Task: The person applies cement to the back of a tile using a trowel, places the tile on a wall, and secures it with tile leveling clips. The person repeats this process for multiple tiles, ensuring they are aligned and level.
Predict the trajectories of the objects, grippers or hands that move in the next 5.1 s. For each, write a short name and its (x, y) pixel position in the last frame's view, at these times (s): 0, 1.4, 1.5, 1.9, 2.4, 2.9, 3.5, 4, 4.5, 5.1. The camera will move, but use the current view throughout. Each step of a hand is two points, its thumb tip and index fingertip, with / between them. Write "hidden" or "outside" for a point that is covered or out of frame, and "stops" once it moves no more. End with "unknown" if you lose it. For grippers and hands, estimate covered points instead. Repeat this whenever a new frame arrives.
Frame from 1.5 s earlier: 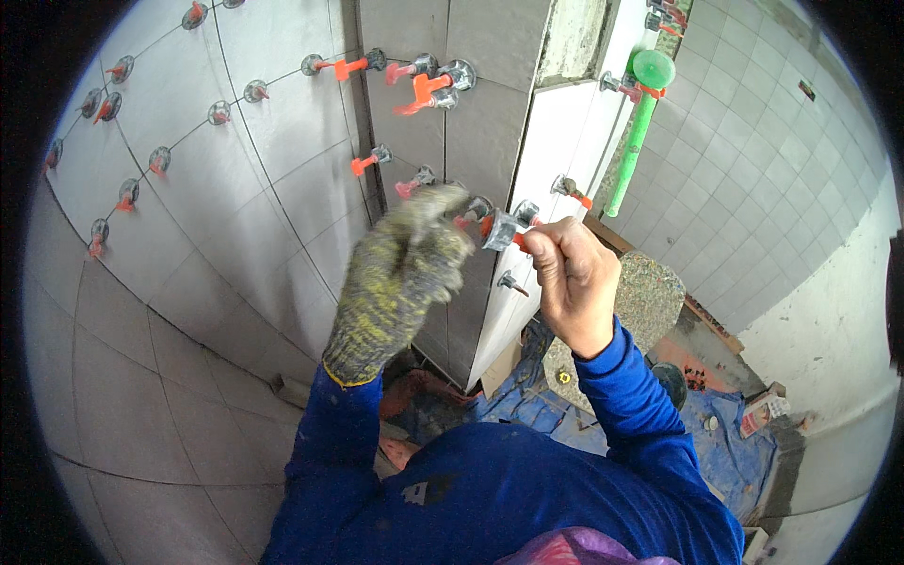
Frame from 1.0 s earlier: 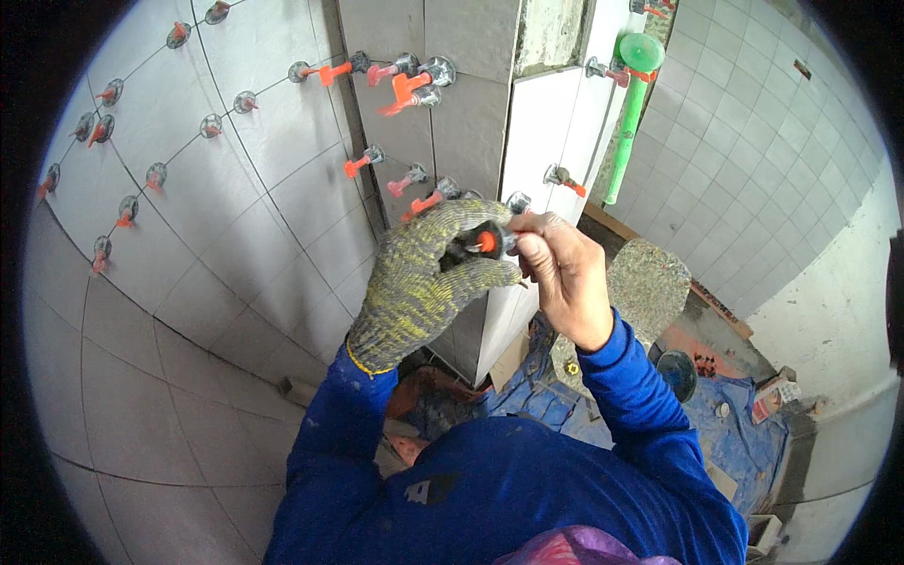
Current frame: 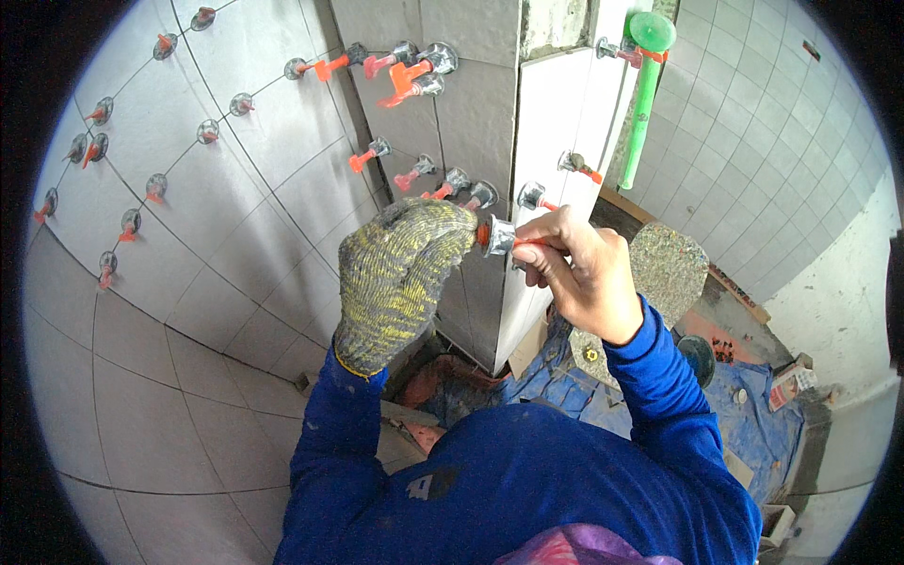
orange tile leveling clip with grey cap: (499, 236) (521, 247) (504, 257) (546, 235) (464, 183) (436, 107) (437, 85) (449, 75) (466, 68) (456, 71)
left hand: (459, 247)/(468, 220) (478, 248)/(481, 234) (471, 243)/(471, 237) (422, 230)/(425, 206) (481, 211)/(470, 182) (416, 129)/(407, 110) (418, 126)/(435, 95) (413, 110)/(430, 85) (414, 111)/(450, 78) (416, 119)/(439, 69)
right hand: (518, 256)/(523, 245) (541, 246)/(542, 243) (521, 269)/(529, 255) (562, 255)/(568, 245) (506, 224)/(506, 203) outside outside outside outside outside

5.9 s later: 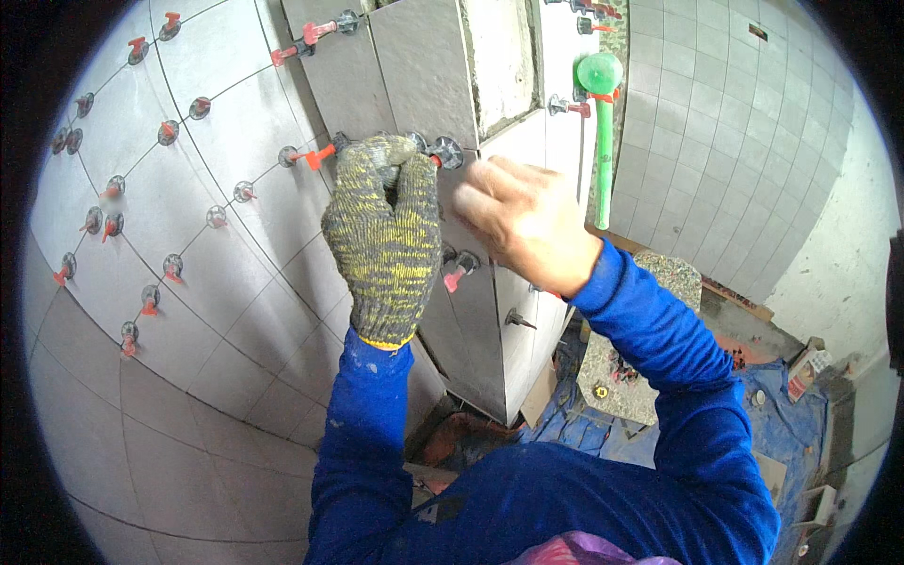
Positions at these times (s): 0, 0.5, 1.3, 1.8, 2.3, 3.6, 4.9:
right hand: (467, 204)/(467, 191) (454, 161)/(449, 144) (453, 183)/(449, 165) (466, 154)/(448, 133) (455, 215)/(463, 207) (448, 140)/(447, 137) (461, 193)/(454, 159)

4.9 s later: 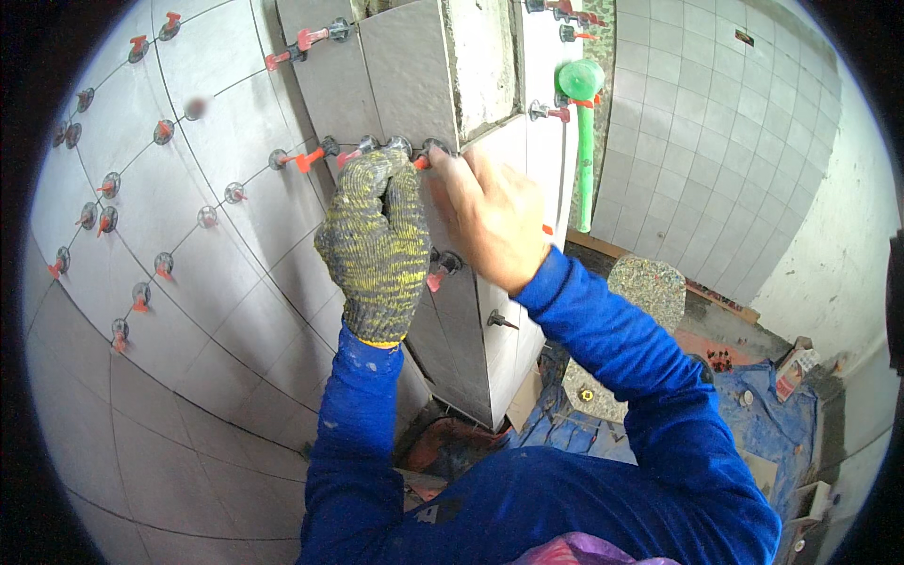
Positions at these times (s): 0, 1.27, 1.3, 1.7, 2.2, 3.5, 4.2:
left hand: (403, 169)/(398, 155) (403, 177)/(399, 160) (404, 177)/(399, 160) (361, 184)/(340, 160) (391, 170)/(362, 163) (375, 172)/(360, 171) (374, 176)/(360, 167)
right hand: (443, 195)/(436, 162) (440, 173)/(438, 159) (440, 176)/(439, 159) (412, 121)/(379, 113) (416, 120)/(397, 124) (415, 143)/(394, 132) (409, 147)/(381, 139)

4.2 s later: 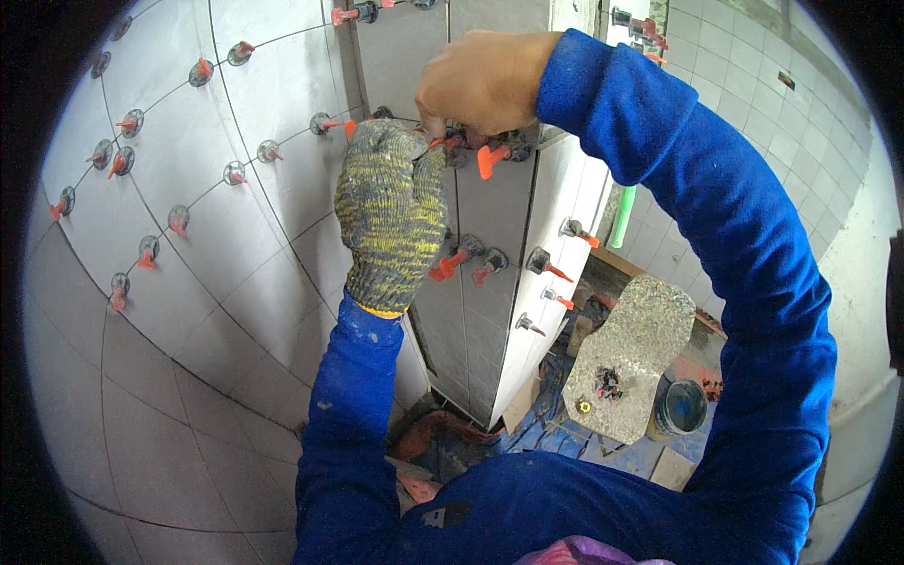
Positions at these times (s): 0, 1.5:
right hand: (474, 134)/(444, 119) (449, 103)/(421, 90)

